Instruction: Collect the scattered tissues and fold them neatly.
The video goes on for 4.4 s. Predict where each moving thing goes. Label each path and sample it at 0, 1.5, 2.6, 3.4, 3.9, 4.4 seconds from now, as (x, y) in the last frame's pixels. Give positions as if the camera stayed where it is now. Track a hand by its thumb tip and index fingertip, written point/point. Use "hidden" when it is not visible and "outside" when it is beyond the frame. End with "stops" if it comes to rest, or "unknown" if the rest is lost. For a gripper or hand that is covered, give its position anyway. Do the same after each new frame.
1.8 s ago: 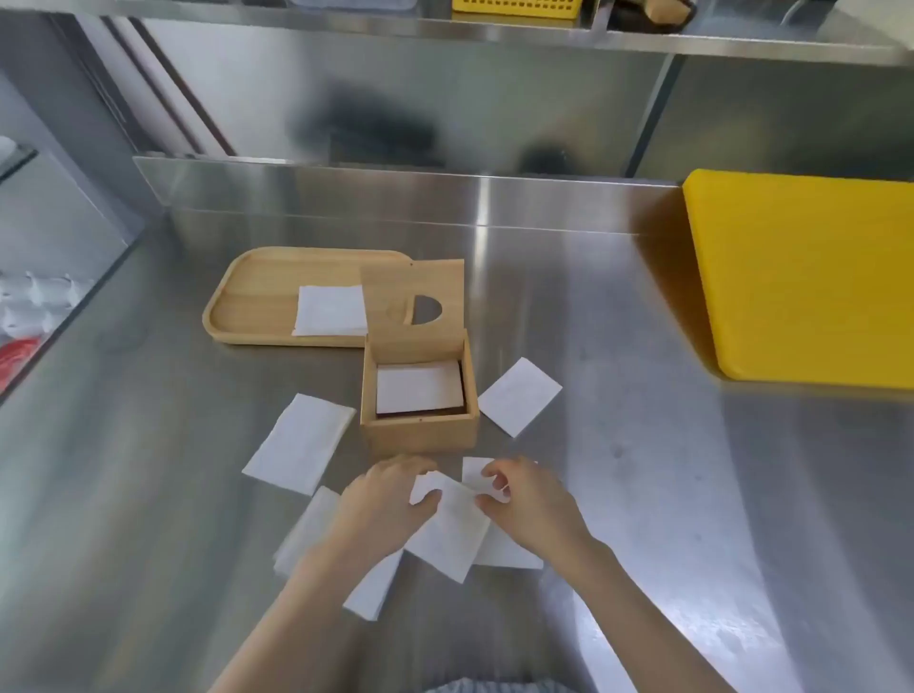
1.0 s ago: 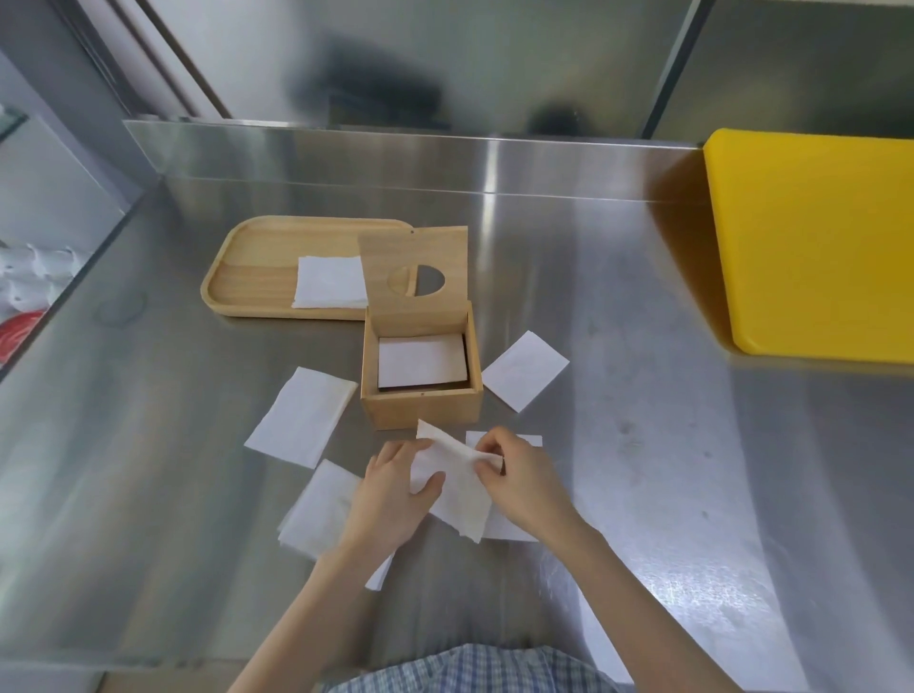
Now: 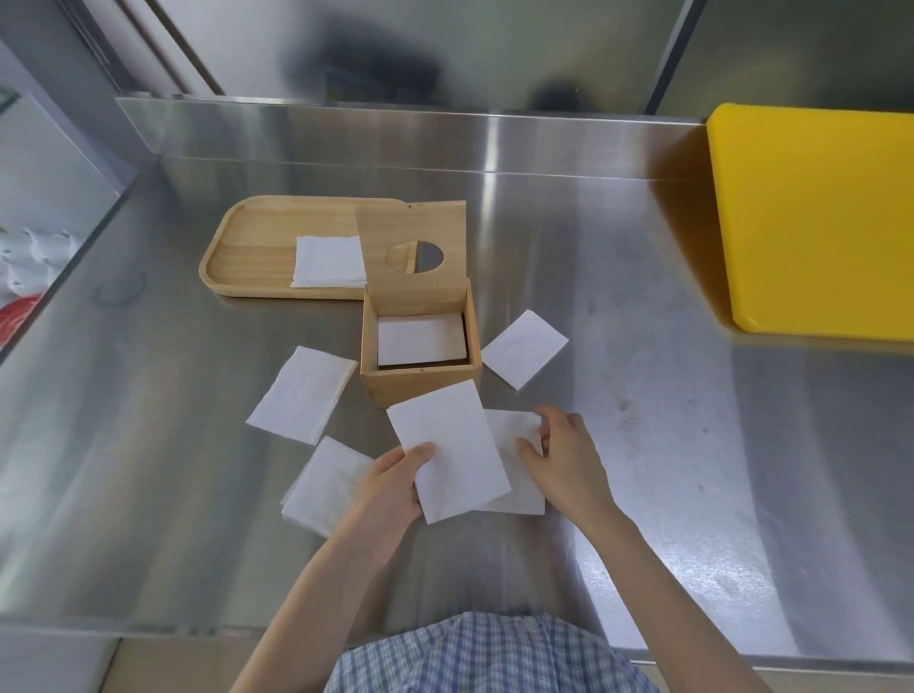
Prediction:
white folded tissue: (448, 450) (326, 433) hidden hidden hidden hidden
white folded tissue: (511, 462) (368, 476) (245, 477) (246, 488) hidden hidden
white folded tissue: (331, 490) (331, 490) (355, 497) (237, 442) (283, 477) (253, 468)
left hand: (433, 440)/(448, 442) (340, 445)/(363, 455) (238, 456)/(266, 459) (260, 451)/(297, 441) (237, 433)/(294, 434) (233, 456)/(260, 449)
right hand: (521, 432)/(533, 403) (370, 434)/(375, 415) (353, 458)/(374, 443) (260, 424)/(244, 404) (291, 454)/(301, 440) (293, 407)/(310, 406)

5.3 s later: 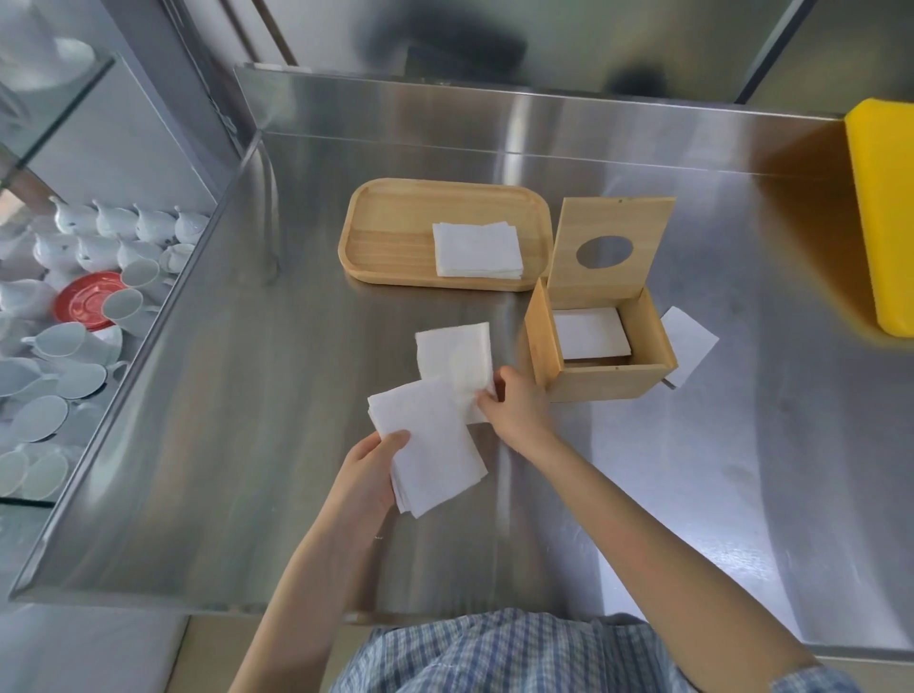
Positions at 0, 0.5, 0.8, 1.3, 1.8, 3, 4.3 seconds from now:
white folded tissue: (428, 444) (475, 477) hidden hidden hidden hidden hidden
white folded tissue: (456, 369) (451, 382) (474, 450) (487, 459) (574, 459) (644, 392) hidden
white folded tissue: (685, 344) (685, 344) (685, 344) (685, 344) (685, 344) (673, 341) (597, 435)
left hand: (407, 435)/(428, 430) (450, 423)/(474, 414) (437, 433)/(474, 426) (472, 442)/(499, 444) (551, 439)/(572, 437) (619, 378)/(641, 376) (592, 417)/(614, 418)
right hand: (482, 386)/(489, 394) (478, 408)/(464, 389) (500, 460)/(495, 444) (512, 468)/(509, 446) (638, 433)/(627, 436) (690, 347)/(693, 346) (623, 429)/(617, 423)

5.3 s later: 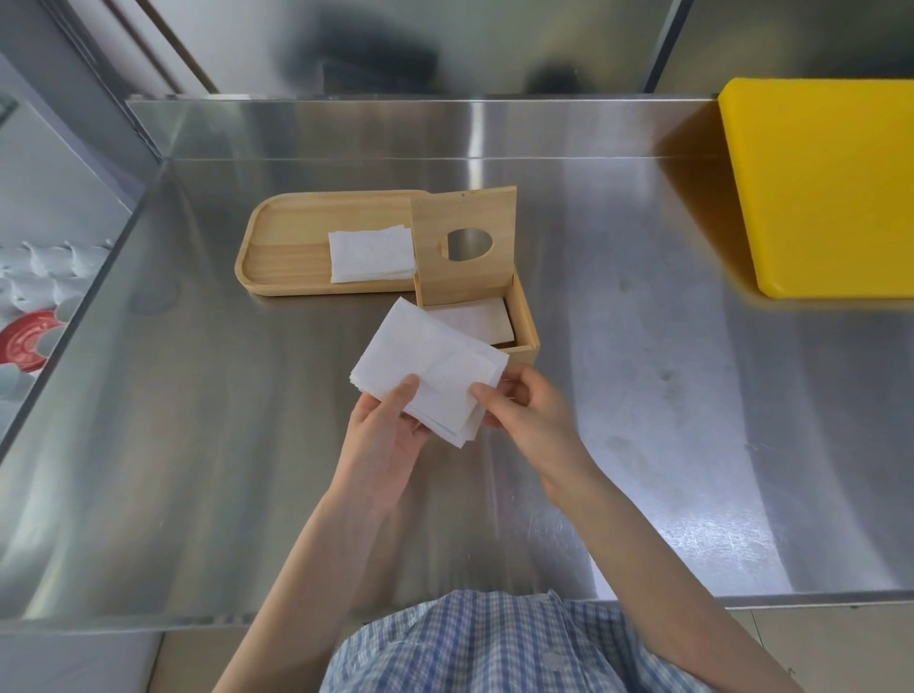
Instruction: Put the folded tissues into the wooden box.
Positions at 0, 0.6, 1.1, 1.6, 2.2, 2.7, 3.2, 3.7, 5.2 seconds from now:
white folded tissue: (428, 369) (475, 320) (471, 317) (470, 326) (471, 327) (469, 320) (462, 328) stops
small stack of white tissues: (373, 254) (373, 254) (373, 254) (373, 254) (373, 254) (373, 254) (373, 254) (360, 249) (336, 234)
left hand: (417, 375)/(430, 351) (426, 308)/(422, 317) (433, 303)/(426, 297) (428, 315)/(424, 301) (459, 328)/(442, 329) (456, 308)/(453, 308) (351, 262)/(352, 253) (326, 249)/(316, 245) (311, 236)/(318, 237)
right hand: (473, 387)/(479, 374) (522, 309)/(532, 288) (513, 299)/(505, 299) (515, 300)/(501, 307) (510, 327)/(493, 330) (489, 316)/(482, 320) (402, 268)/(392, 259) (360, 236)/(387, 218) (363, 208)/(378, 198)

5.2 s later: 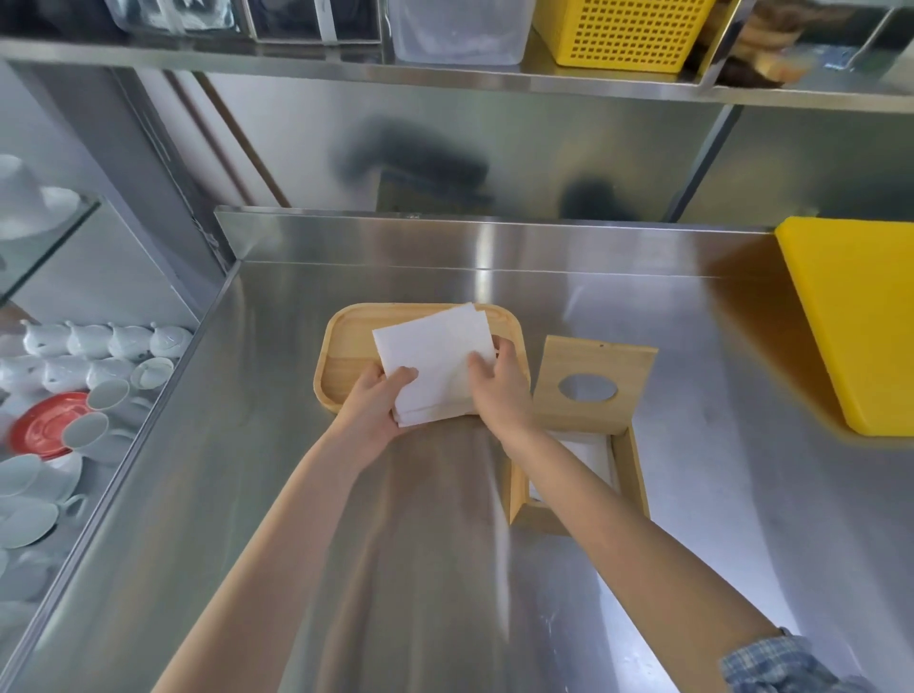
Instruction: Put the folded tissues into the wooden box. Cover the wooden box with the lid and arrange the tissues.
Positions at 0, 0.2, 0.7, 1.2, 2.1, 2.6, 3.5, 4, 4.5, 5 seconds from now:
small stack of white tissues: (436, 364) (460, 386) (532, 438) (597, 464) (591, 472) (589, 465) (622, 494) stops
wooden box lid with oval hole: (588, 387) (588, 387) (588, 387) (588, 387) (588, 387) (588, 387) (588, 387) (582, 386) (593, 404) (595, 450)
left hand: (417, 371)/(413, 365) (435, 391)/(430, 373) (503, 443)/(501, 408) (541, 430)/(543, 446) (528, 454)/(534, 428) (563, 464)/(553, 451) (555, 404)/(544, 381) (547, 366)/(539, 325) (545, 383)/(545, 370) (554, 491)/(548, 478)
right hand: (478, 350)/(485, 334) (506, 373)/(509, 350) (589, 426)/(590, 401) (644, 458)/(641, 447) (622, 452)/(606, 437) (606, 471)/(581, 457) (636, 400)/(628, 390) (638, 354)/(625, 327) (649, 380)/(631, 369) (653, 483)/(634, 470)

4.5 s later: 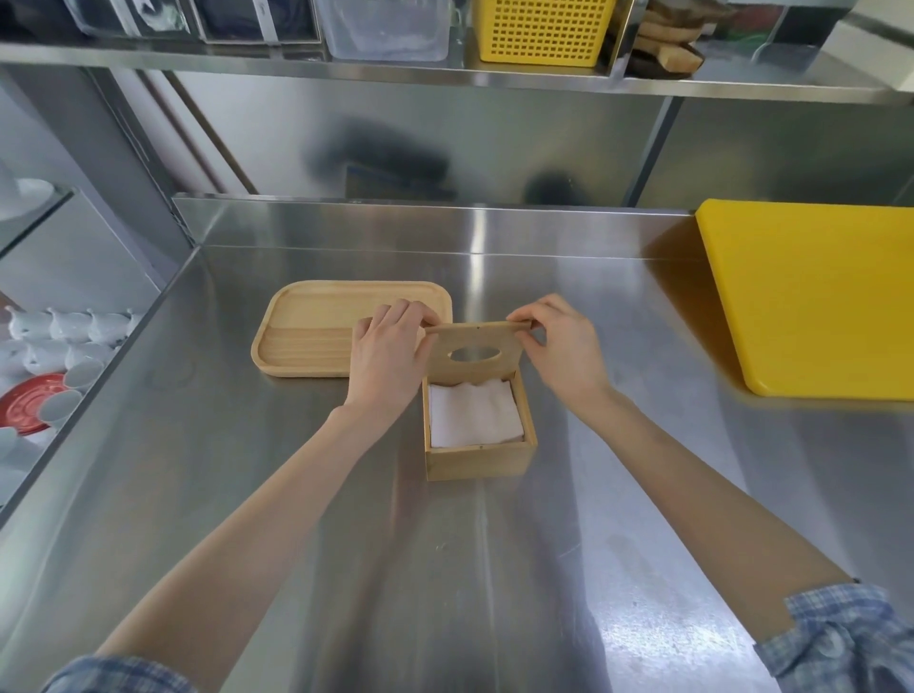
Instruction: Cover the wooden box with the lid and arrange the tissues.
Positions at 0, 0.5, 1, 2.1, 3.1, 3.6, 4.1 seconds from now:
wooden box lid with oval hole: (474, 351) (475, 394) (474, 404) stops
left hand: (425, 330)/(430, 320) (431, 424)/(435, 418) (430, 445)/(436, 437) (439, 408)/(411, 402) (443, 414)/(426, 404) stops
right hand: (523, 329)/(511, 321) (525, 421)/(512, 410) (525, 444)/(510, 430) (492, 400)/(483, 390) (455, 402)/(461, 411) (483, 386)/(481, 386) (494, 384)/(487, 379)

